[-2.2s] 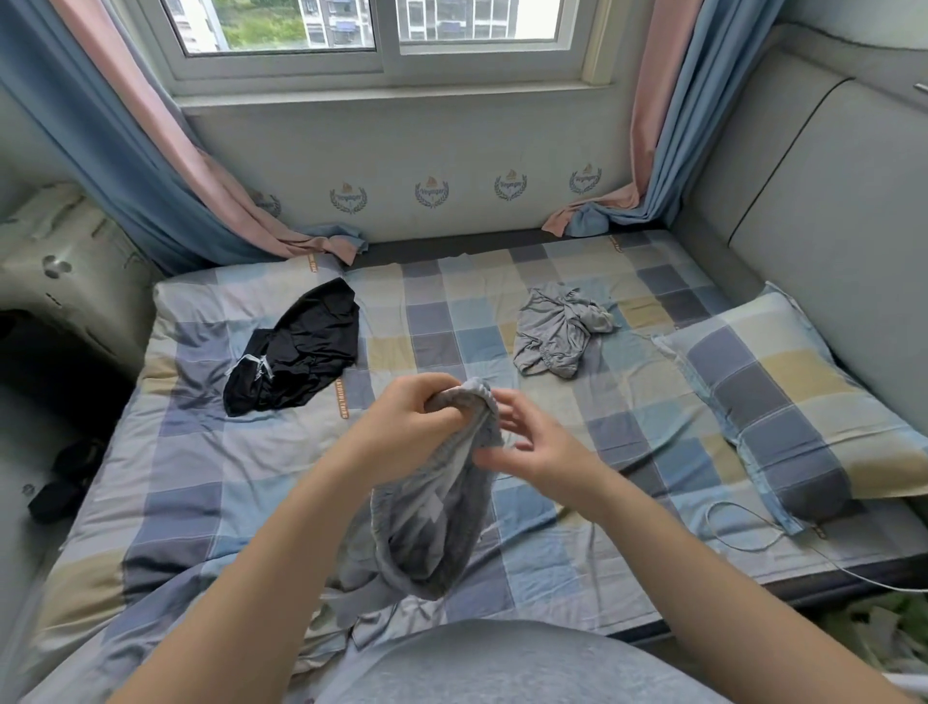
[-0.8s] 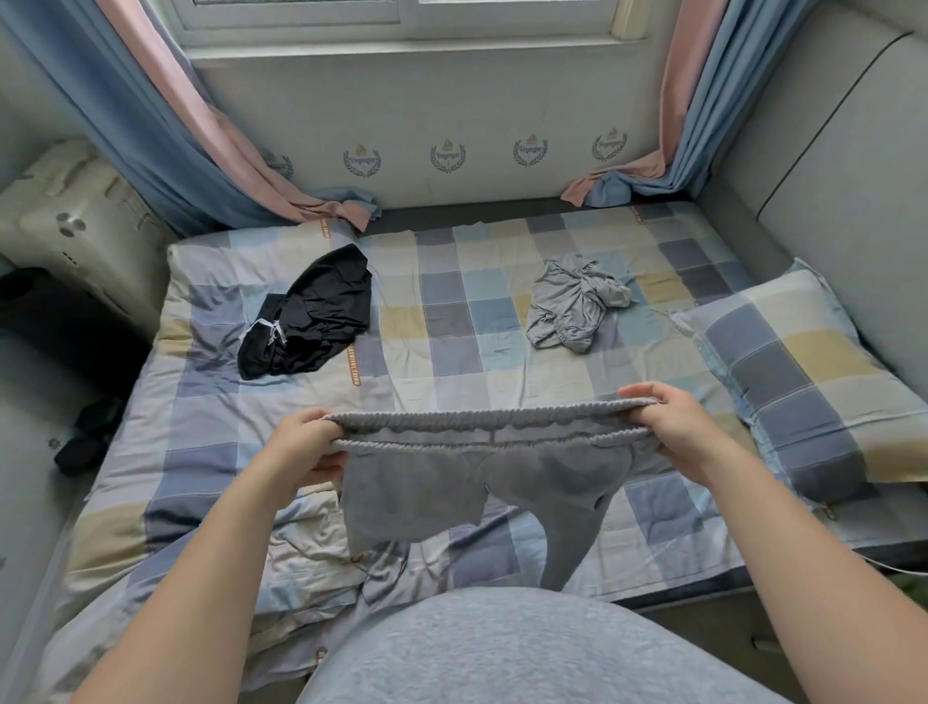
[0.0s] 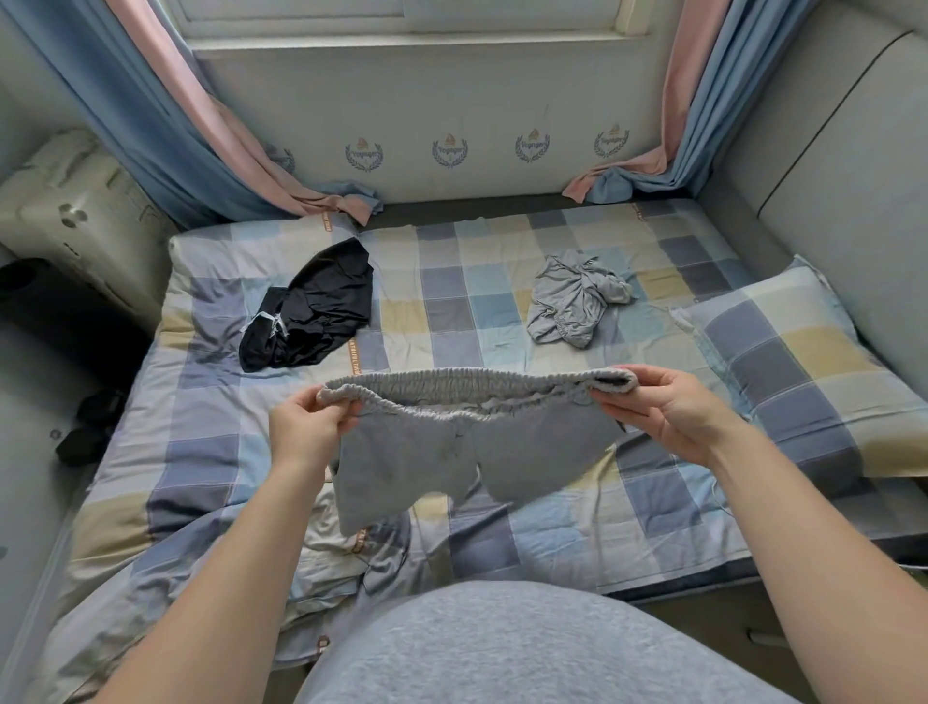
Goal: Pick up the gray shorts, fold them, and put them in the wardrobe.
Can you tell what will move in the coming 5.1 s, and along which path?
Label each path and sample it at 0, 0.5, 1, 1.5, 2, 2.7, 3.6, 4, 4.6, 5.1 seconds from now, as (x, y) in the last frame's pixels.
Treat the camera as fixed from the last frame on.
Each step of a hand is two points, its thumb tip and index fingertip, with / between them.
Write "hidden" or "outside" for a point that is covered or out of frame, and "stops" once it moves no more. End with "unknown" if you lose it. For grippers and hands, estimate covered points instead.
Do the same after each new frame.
gray shorts: (473, 440) (481, 426) (486, 482) (488, 434) (477, 498) (512, 427) (486, 543) (491, 532) (495, 514) (489, 525)
left hand: (344, 405)/(347, 390) (331, 372)/(337, 393) (389, 390)/(408, 393) (508, 443)/(492, 392) (462, 435)/(469, 405) (452, 396)/(450, 380) (406, 658)/(423, 648) (434, 578)/(437, 580) (467, 489)/(444, 469) (466, 521)/(450, 512)
right hand: (612, 396)/(602, 377) (636, 361)/(645, 376) (595, 385)/(586, 390) (508, 410)/(493, 409) (544, 444)/(535, 411) (547, 407)/(551, 379) (494, 671)/(496, 650) (502, 589)/(510, 592) (532, 496)/(550, 488) (510, 540)/(519, 541)

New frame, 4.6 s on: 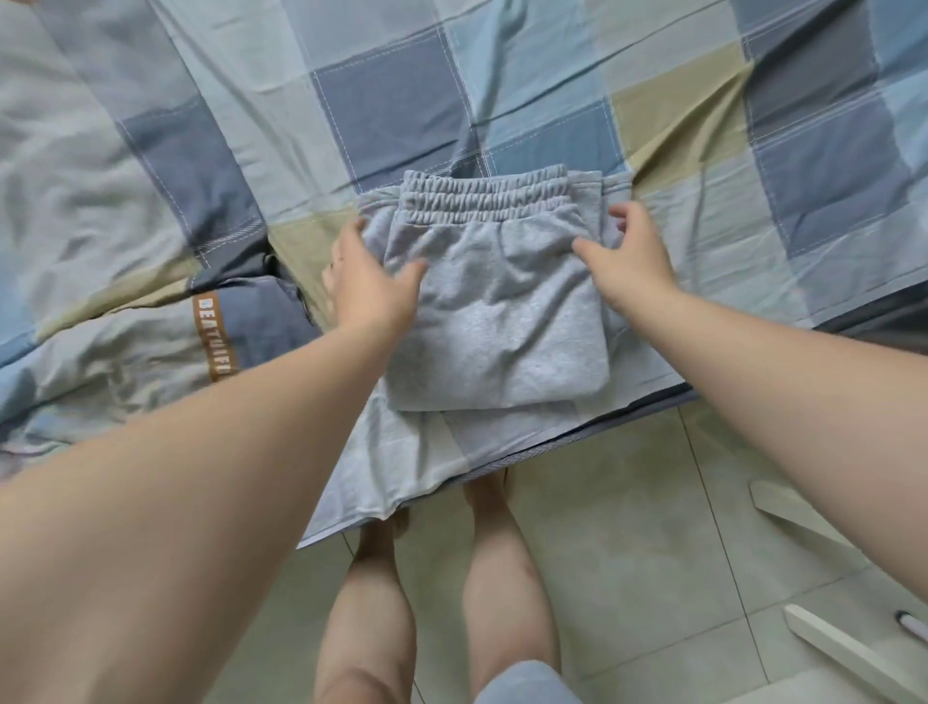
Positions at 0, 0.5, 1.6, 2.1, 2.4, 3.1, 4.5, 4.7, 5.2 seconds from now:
gray shorts: (496, 290) (486, 308) outside outside outside outside outside outside outside
left hand: (424, 254)/(361, 216) (438, 317)/(403, 300) outside unknown
right hand: (572, 234)/(607, 206) (532, 331)/(548, 325) outside unknown

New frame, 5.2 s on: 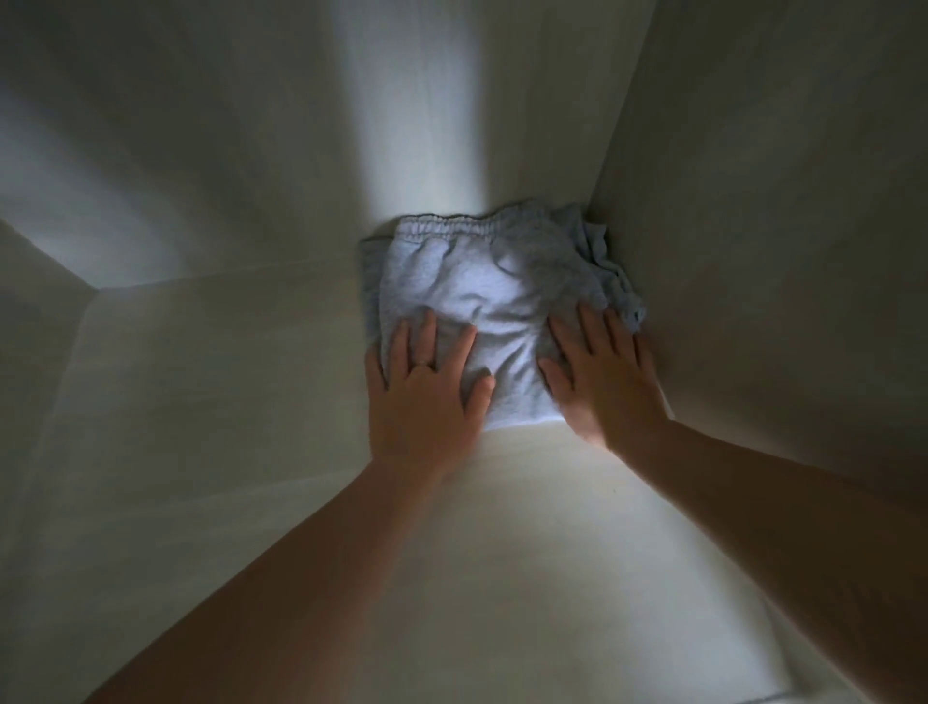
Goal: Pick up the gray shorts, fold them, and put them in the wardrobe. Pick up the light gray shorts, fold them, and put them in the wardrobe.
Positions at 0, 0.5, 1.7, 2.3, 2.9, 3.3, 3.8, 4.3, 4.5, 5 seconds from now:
left hand: (482, 379)/(462, 328) outside/(449, 666) unknown
right hand: (548, 359)/(557, 314) (635, 663)/(631, 563) unknown

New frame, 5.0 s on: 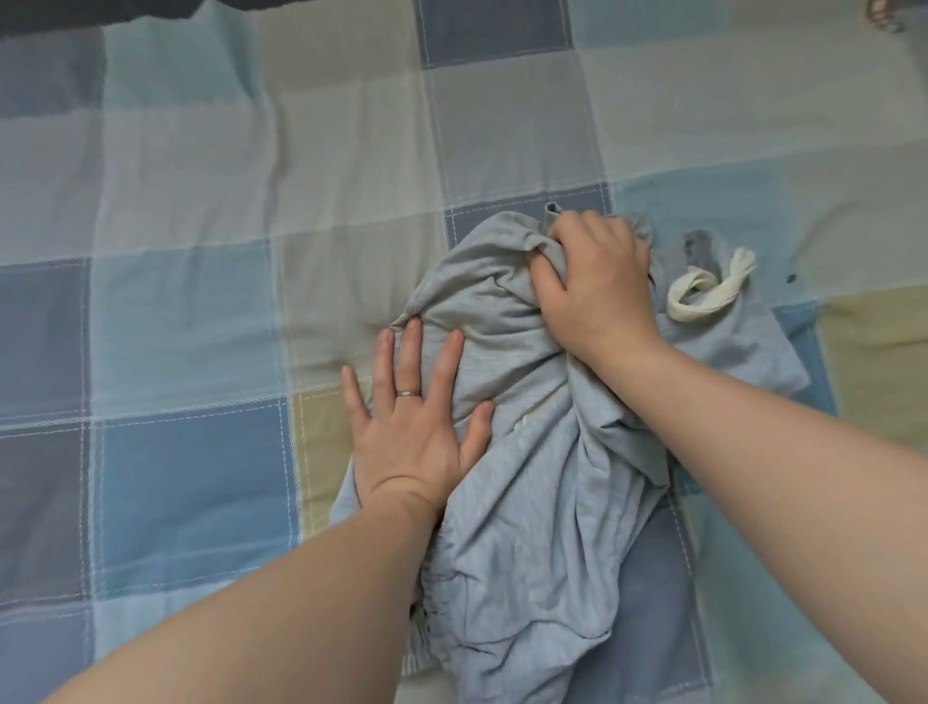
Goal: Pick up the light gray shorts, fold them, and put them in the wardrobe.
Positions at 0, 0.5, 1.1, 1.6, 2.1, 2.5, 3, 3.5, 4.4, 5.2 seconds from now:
light gray shorts with white drawstring: (544, 435) (545, 458) outside outside hidden hidden hidden hidden hidden hidden
left hand: (483, 401)/(451, 332) (428, 402)/(388, 350) outside unknown
right hand: (539, 251)/(551, 251) (559, 466)/(582, 433) outside unknown

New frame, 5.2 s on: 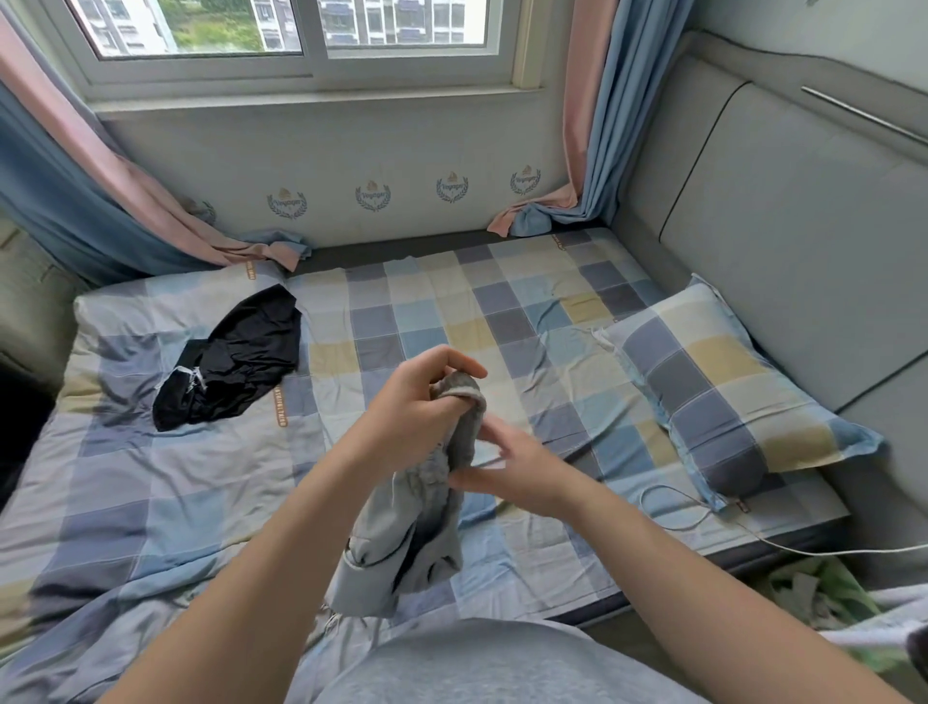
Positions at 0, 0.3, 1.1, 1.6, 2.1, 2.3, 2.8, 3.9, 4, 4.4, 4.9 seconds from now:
light gray shorts with white drawstring: (413, 508) (444, 495) (450, 488) (440, 511) (439, 494) (440, 482) (443, 465) (456, 466) (460, 466) (458, 502) (440, 465)
left hand: (463, 397)/(486, 375) (387, 402)/(424, 386) (270, 487)/(290, 484) (269, 503)/(273, 492) (285, 486)/(297, 471) (307, 463)/(314, 445) (291, 424)/(305, 431) (466, 437)/(443, 420) (451, 430)/(437, 420) (415, 442)/(428, 418) (388, 412)/(388, 395)
right hand: (444, 467)/(437, 425) (508, 420)/(495, 427) (620, 431)/(605, 420) (628, 418)/(608, 415) (586, 414)/(583, 410) (586, 412)/(577, 400) (597, 382)/(608, 399) (489, 393)/(464, 416) (515, 382)/(503, 376) (507, 451)/(475, 465) (495, 390)/(492, 382)

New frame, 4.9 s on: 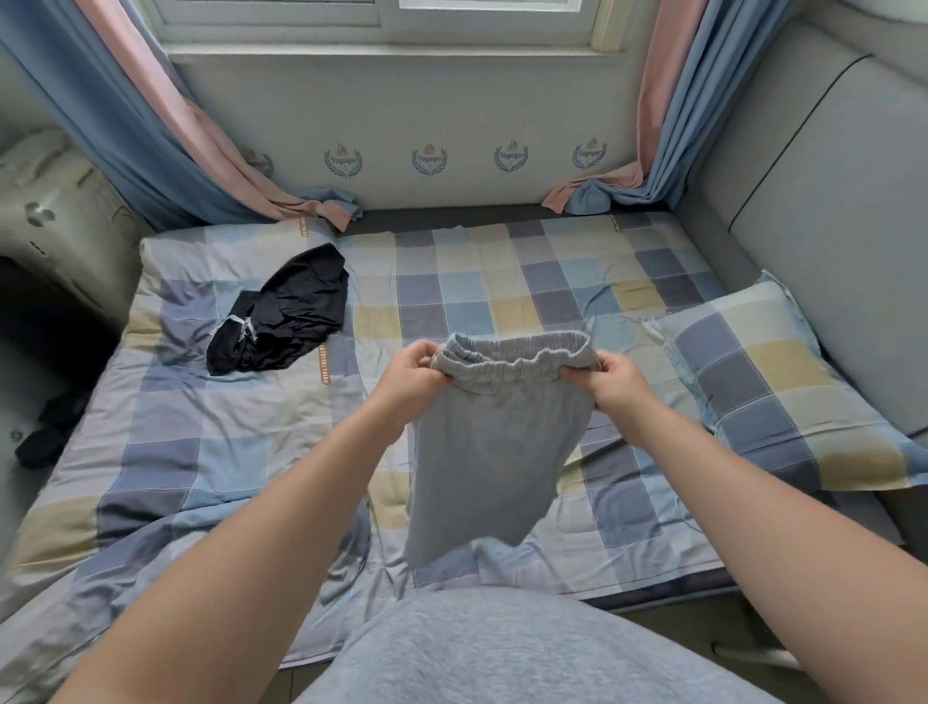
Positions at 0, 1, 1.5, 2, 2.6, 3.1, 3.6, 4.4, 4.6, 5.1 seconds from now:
light gray shorts with white drawstring: (496, 443) (476, 522) (467, 558) (467, 531) (464, 539) (488, 588) (561, 588) hidden hidden hidden
left hand: (448, 384)/(451, 367) (423, 616)/(431, 613) (422, 657)/(423, 662) (431, 510)/(421, 501) (439, 532)/(418, 541) (454, 565)/(434, 575) (536, 531)/(516, 532) outside unknown
right hand: (559, 373)/(556, 364) (532, 622)/(519, 612) (518, 641)/(521, 647) (503, 480)/(506, 479) (481, 537)/(504, 539) (508, 559)/(520, 566) (609, 582)/(614, 587) unknown

